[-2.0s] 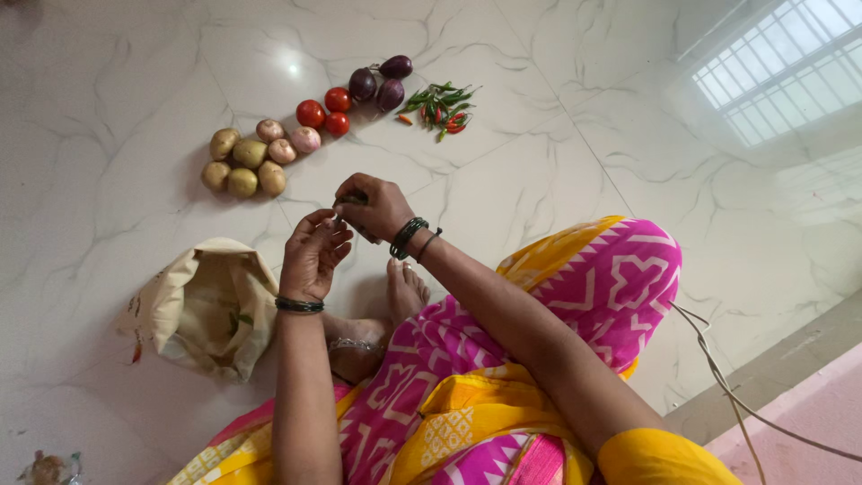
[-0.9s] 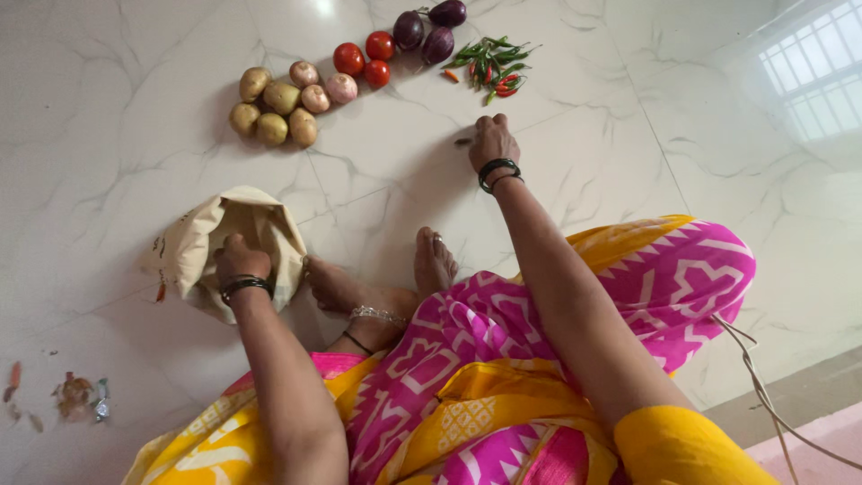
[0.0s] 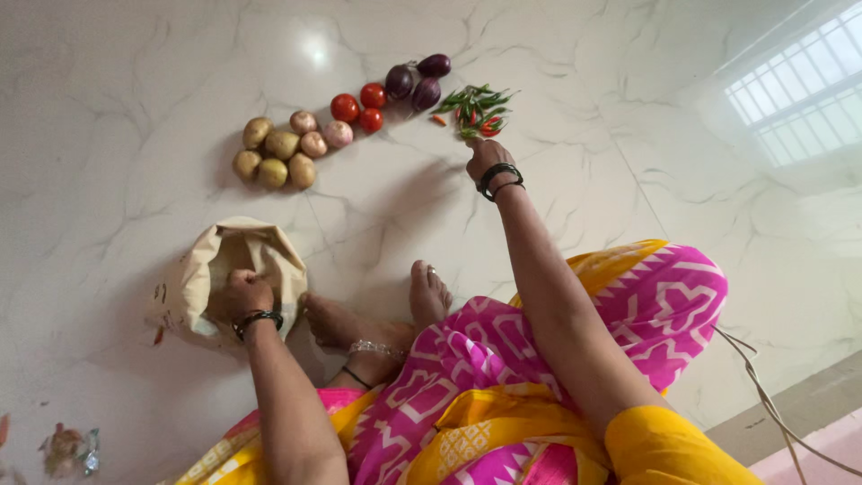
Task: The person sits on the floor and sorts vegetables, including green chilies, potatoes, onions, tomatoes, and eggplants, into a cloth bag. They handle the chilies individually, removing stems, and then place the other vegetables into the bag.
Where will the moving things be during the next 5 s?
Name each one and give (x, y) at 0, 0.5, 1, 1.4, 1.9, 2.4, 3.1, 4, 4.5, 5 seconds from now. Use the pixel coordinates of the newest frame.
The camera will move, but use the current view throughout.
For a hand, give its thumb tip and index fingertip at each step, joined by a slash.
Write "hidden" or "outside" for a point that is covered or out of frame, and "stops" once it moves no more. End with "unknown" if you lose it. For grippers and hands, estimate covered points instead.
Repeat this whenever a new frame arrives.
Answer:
small dark wiping rag: hidden (395, 230) (409, 247) (407, 245) (404, 241) (353, 289) hidden (384, 252) (442, 189) (436, 223)
long green chili: hidden hidden (304, 293) (324, 279) (351, 260) (338, 275) hidden (328, 270) (442, 154) hidden
left hand: (255, 282)/(259, 279) (231, 274)/(229, 266) (308, 276)/(310, 269) (361, 269)/(354, 259) (338, 268)/(328, 258) (343, 274)/(335, 260) (348, 276)/(343, 263) (309, 270)/(298, 262) (287, 284)/(277, 278) (213, 294)/(156, 307)
right hand: (480, 162)/(465, 146) (372, 220)/(359, 203) (406, 240)/(394, 213) (378, 285)/(360, 270) (399, 230)/(395, 222) (362, 280)/(345, 270) (373, 289)/(346, 267) (375, 262)/(373, 245) (435, 173)/(442, 175) (425, 228)/(434, 221)

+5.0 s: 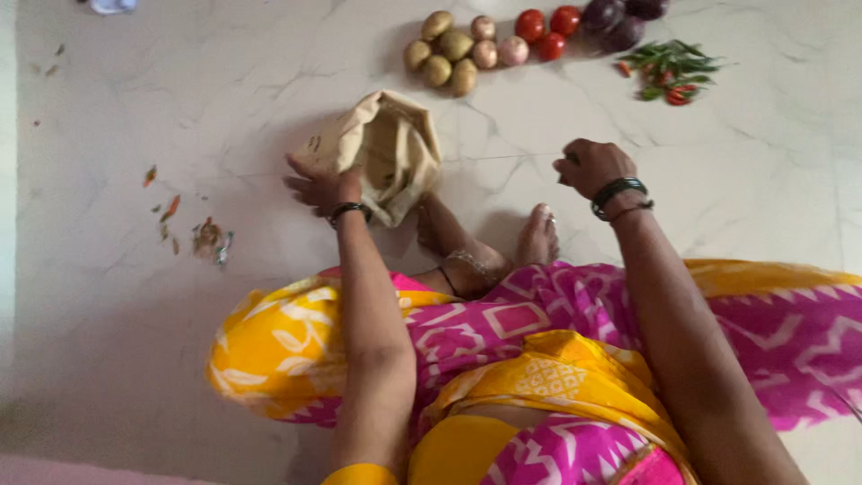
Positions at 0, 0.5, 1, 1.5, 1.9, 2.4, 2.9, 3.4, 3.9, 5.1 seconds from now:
cream cloth bag: (370, 152) (349, 163) (388, 137) (379, 126) (373, 135) (351, 118) (359, 152) stops
small dark wiping rag: (568, 164) (525, 180) hidden hidden hidden hidden hidden hidden (527, 161) (513, 141)
handful of red and green chilies: hidden (359, 188) (408, 176) (403, 163) (399, 153) (394, 140) (395, 156) (445, 170) (494, 184) (494, 184)
left hand: (343, 159)/(297, 151) (323, 144)/(310, 134) (370, 150)/(365, 132) (379, 161)/(375, 129) (345, 160)/(344, 126) (339, 129)/(312, 102) (367, 146)/(386, 123) (472, 172)/(501, 167) (472, 160)/(478, 152) (500, 148)/(502, 141)
right hand: (557, 164)/(566, 163) (511, 188)/(520, 179) (409, 211)/(403, 203) (416, 178)/(410, 166) (388, 172)/(383, 164) (396, 138)/(394, 119) (392, 135)/(366, 118) (490, 200)/(479, 182) (519, 156)/(517, 147) (514, 138)/(515, 129)

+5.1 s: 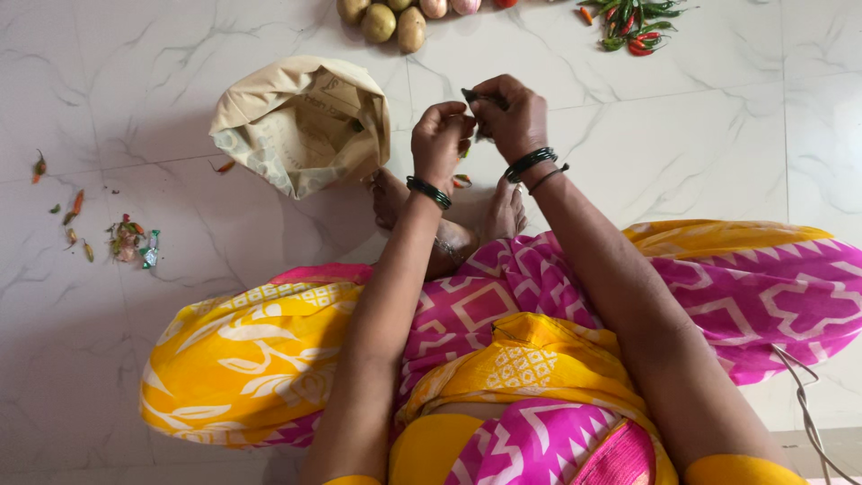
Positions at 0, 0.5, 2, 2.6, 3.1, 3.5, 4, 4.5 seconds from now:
small dark wiping rag: (477, 108) (470, 109) (487, 89) (476, 131) (548, 102) (570, 126) (592, 149) hidden
orange-red chili: hidden hidden (603, 95) (603, 95) (603, 95) (603, 95) (609, 100) (575, 48)
small curved green chili: hidden hidden (452, 125) (458, 115) (522, 103) (575, 94) (641, 82) (641, 82)
left hand: (463, 116)/(464, 107) (455, 109)/(449, 100) (444, 127)/(451, 119) (451, 113)/(444, 104) (446, 138)/(446, 130) (437, 128)/(432, 125) (437, 133)/(431, 130) (449, 134)/(448, 131)
right hand: (478, 105)/(478, 94) (472, 116)/(473, 97) (499, 91)/(485, 73) (474, 114)/(471, 99) (541, 86)/(560, 85) (483, 138)/(485, 137) (591, 136)/(586, 131) (564, 106)/(560, 63)

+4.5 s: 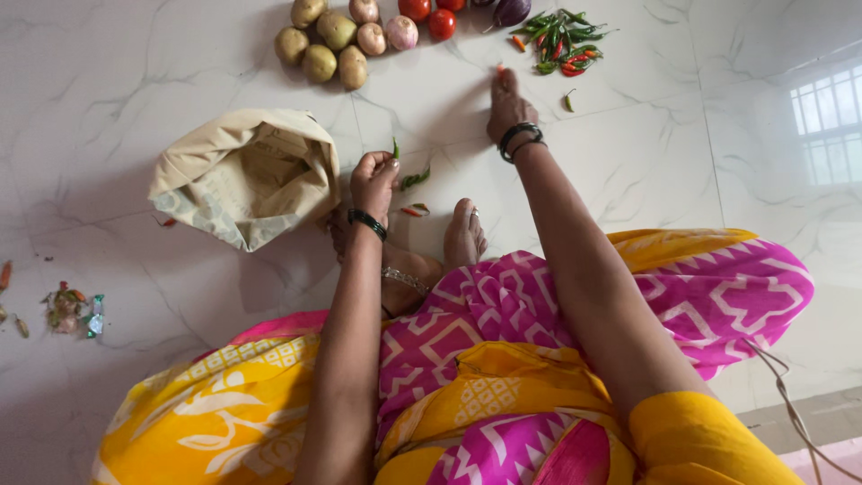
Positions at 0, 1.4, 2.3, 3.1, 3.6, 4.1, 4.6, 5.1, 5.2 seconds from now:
small dark wiping rag: hidden (440, 135) (414, 138) (589, 47) (406, 139) (422, 135) (547, 69) (438, 126) (438, 128)
thick dark green chili: (395, 148) (387, 123) (407, 136) (541, 105) (627, 85) stops
short dark green chili: (415, 178) hidden hidden (414, 165) (398, 146) (411, 137) (498, 142) (581, 147) (581, 147)
slim light green chili: hidden hidden hidden hidden (430, 176) (430, 176) (430, 176) (438, 169) (430, 154)
left hand: (395, 161)/(393, 158) (394, 136)/(398, 127) (408, 137)/(415, 140) (398, 170)/(391, 158) (394, 151)/(397, 145) (406, 139)/(404, 139) (419, 169)/(413, 161) (429, 172)/(431, 165) (425, 155)/(429, 150)
right hand: (502, 120)/(491, 80) (443, 131)/(448, 122) (435, 137)/(427, 129) (603, 13)/(605, 20) (422, 139)/(406, 127) (424, 140)/(422, 126) (558, 48)/(563, 38) (445, 124)/(437, 116) (444, 127)/(436, 118)

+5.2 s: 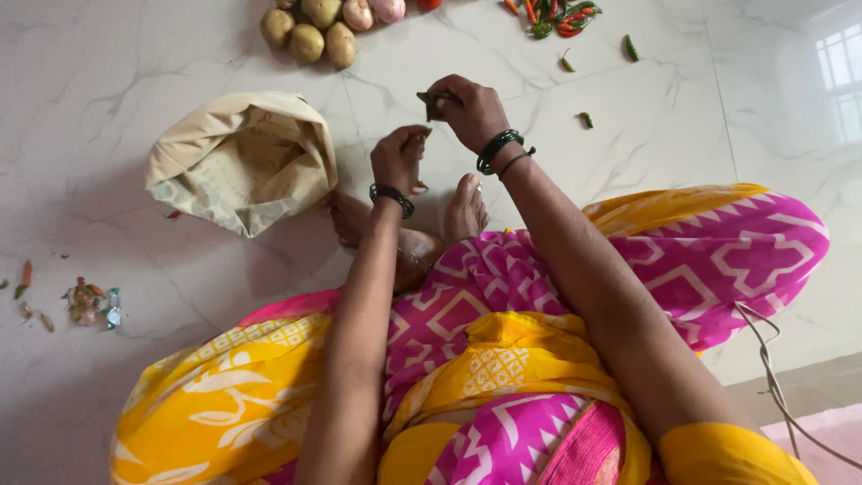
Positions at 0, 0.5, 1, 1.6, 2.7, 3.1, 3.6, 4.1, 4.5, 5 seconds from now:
small dark wiping rag: (432, 104) (438, 103) (574, 14) (388, 127) (613, 13) (605, 39) outside (538, 32) (375, 135) (486, 50)
small curved green chili: (566, 62) (566, 62) (566, 62) (566, 62) (566, 62) (566, 24) hidden hidden hidden hidden
slim light green chili: (424, 132) (417, 117) (453, 69) (497, 12) (497, 12) (497, 12) (497, 12) (497, 12) hidden hidden
small red chili: (404, 190) (404, 190) (404, 190) (404, 190) (404, 190) (404, 190) (404, 190) (404, 190) (404, 190) (399, 173)
left hand: (422, 134)/(426, 128) (408, 122)/(398, 114) (413, 177)/(410, 169) (382, 119)/(379, 114) (413, 173)/(410, 169) (407, 171)/(408, 167) (402, 177)/(405, 173) (399, 158)/(395, 158) (374, 132)/(370, 127) (404, 179)/(403, 178)
right hand: (438, 103)/(429, 94) (434, 97)/(430, 80) outside (401, 122)/(381, 109) outside (626, 32)/(616, 27) outside (545, 21)/outside (394, 129)/(374, 123) (488, 42)/(479, 36)

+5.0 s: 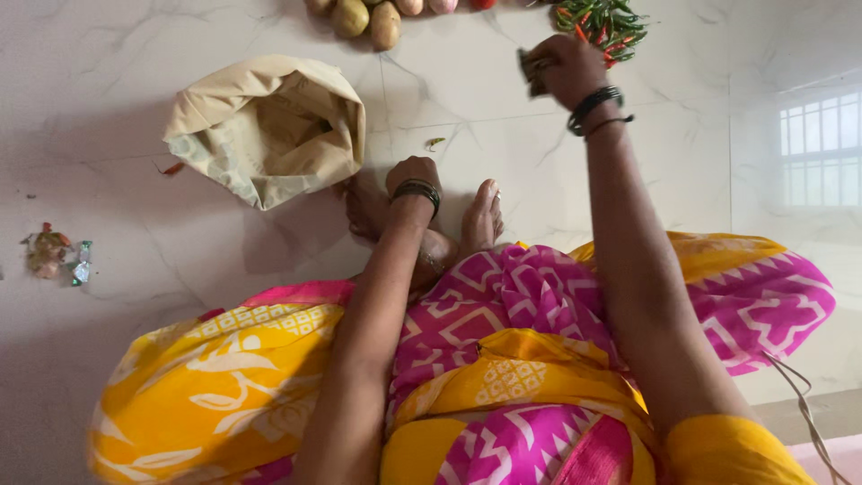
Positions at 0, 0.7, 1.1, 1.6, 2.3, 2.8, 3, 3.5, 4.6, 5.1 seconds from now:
cream cloth bag: (268, 129) (268, 129) (268, 129) (268, 129) (287, 170) (301, 169) (316, 160) (292, 169) (290, 162) (290, 162)
small dark wiping rag: (535, 71) (509, 82) (442, 116) (540, 52) (484, 97) (476, 106) (472, 111) (462, 98) (506, 132) (452, 135)
small red chili: (430, 175) (431, 148) hidden hidden hidden hidden hidden hidden hidden hidden
left hand: (428, 181)/(426, 179) (424, 142)/(424, 141) (425, 129)/(428, 117) (299, 140)/(296, 133) (336, 155)/(331, 151) (345, 154)/(340, 146) (348, 143)/(334, 132) (324, 137)/(314, 134) (362, 163)/(361, 162) (442, 140)/(438, 129)
right hand: (539, 64)/(531, 56) (520, 90)/(508, 69) (446, 111)/(441, 109) (558, 47)/(537, 45) (494, 91)/(480, 87) (491, 100)/(472, 97) (487, 106)/(467, 101) (478, 94)/(454, 87) (511, 124)/(497, 117) (458, 158)/(457, 130)

